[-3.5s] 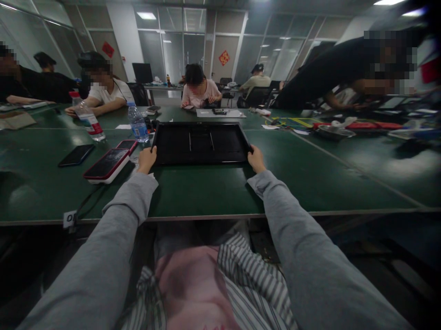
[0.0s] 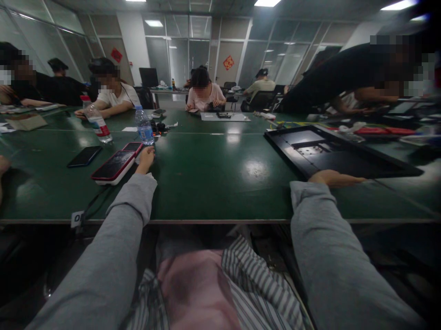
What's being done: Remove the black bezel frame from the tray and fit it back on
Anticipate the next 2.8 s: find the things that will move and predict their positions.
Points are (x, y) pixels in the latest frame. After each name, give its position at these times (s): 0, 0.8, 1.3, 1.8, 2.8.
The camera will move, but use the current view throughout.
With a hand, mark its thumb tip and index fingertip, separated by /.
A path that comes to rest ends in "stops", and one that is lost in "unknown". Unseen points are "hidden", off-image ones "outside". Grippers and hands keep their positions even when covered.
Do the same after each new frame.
black rectangular bezel frame: (303, 177) (308, 159) (271, 81) (219, 92) (209, 166)
black plastic tray: (327, 153) (338, 158) stops
left hand: (153, 152)/(154, 148) (154, 152)/(156, 148) (158, 147)/(159, 149) (165, 142)/(169, 148) (164, 155)/(163, 157)
right hand: (327, 158)/(349, 148) (327, 159)/(366, 144) (292, 142)/(306, 130) (271, 144)/(277, 137) (255, 159)/(257, 157)

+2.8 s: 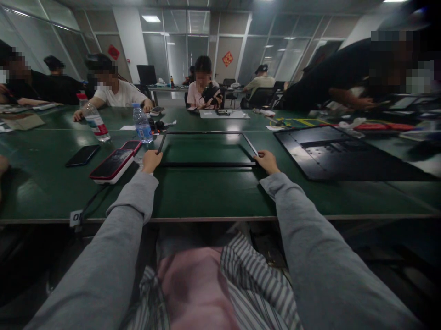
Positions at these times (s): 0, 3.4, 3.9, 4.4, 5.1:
black rectangular bezel frame: (208, 164) (217, 130) (214, 159) (213, 162) (209, 163)
black plastic tray: (336, 153) hidden (212, 142) stops
left hand: (162, 154)/(161, 156) (172, 148)/(167, 146) (178, 152)/(174, 148) (180, 157)/(177, 157) (164, 148)/(161, 149)

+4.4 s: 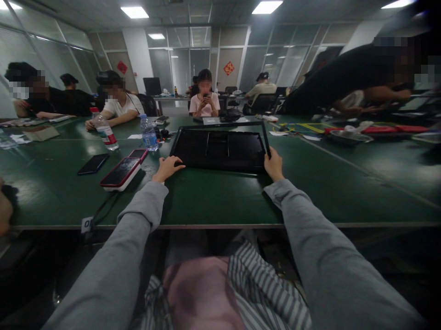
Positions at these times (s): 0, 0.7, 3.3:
black rectangular bezel frame: (217, 169) (214, 170) (297, 169)
black plastic tray: (218, 150) (218, 150) (330, 154)
left hand: (185, 164)/(182, 164) (170, 156)/(166, 157) (159, 156)/(159, 153)
right hand: (266, 155)/(267, 146) (262, 158)/(261, 151) (317, 154)/(335, 142)

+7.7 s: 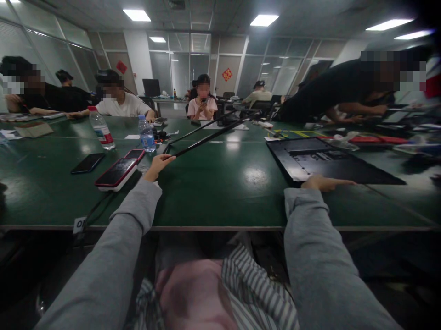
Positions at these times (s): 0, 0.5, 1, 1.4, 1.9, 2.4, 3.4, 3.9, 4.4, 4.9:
black rectangular bezel frame: (205, 140) (203, 113) (215, 137) (215, 164) (210, 172) stops
black plastic tray: hidden (284, 152) (213, 156) stops
left hand: (178, 157)/(173, 158) (172, 151)/(169, 154) (176, 155)/(171, 154) (178, 161)/(174, 157) (178, 172)/(173, 169) (169, 158)/(164, 154) (166, 162)/(163, 162) (167, 159)/(164, 163) (168, 156)/(162, 152) (181, 163)/(175, 155)

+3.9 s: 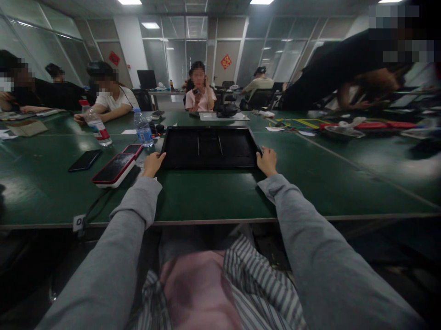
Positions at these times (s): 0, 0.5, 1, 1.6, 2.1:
left hand: (165, 153)/(162, 157) (165, 149)/(160, 146) (179, 157)/(172, 149) (159, 148)/(159, 151) (162, 152)/(161, 153)
right hand: (259, 152)/(263, 147) (262, 148)/(266, 144) (242, 153)/(247, 144) (260, 149)/(268, 145) (256, 153)/(261, 148)

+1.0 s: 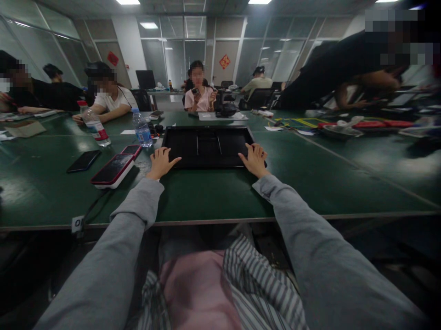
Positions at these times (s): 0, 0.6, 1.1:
left hand: (178, 157)/(171, 149) (157, 149)/(158, 151) (161, 152)/(160, 153)
right hand: (240, 153)/(246, 144) (258, 149)/(266, 145) (255, 153)/(260, 148)

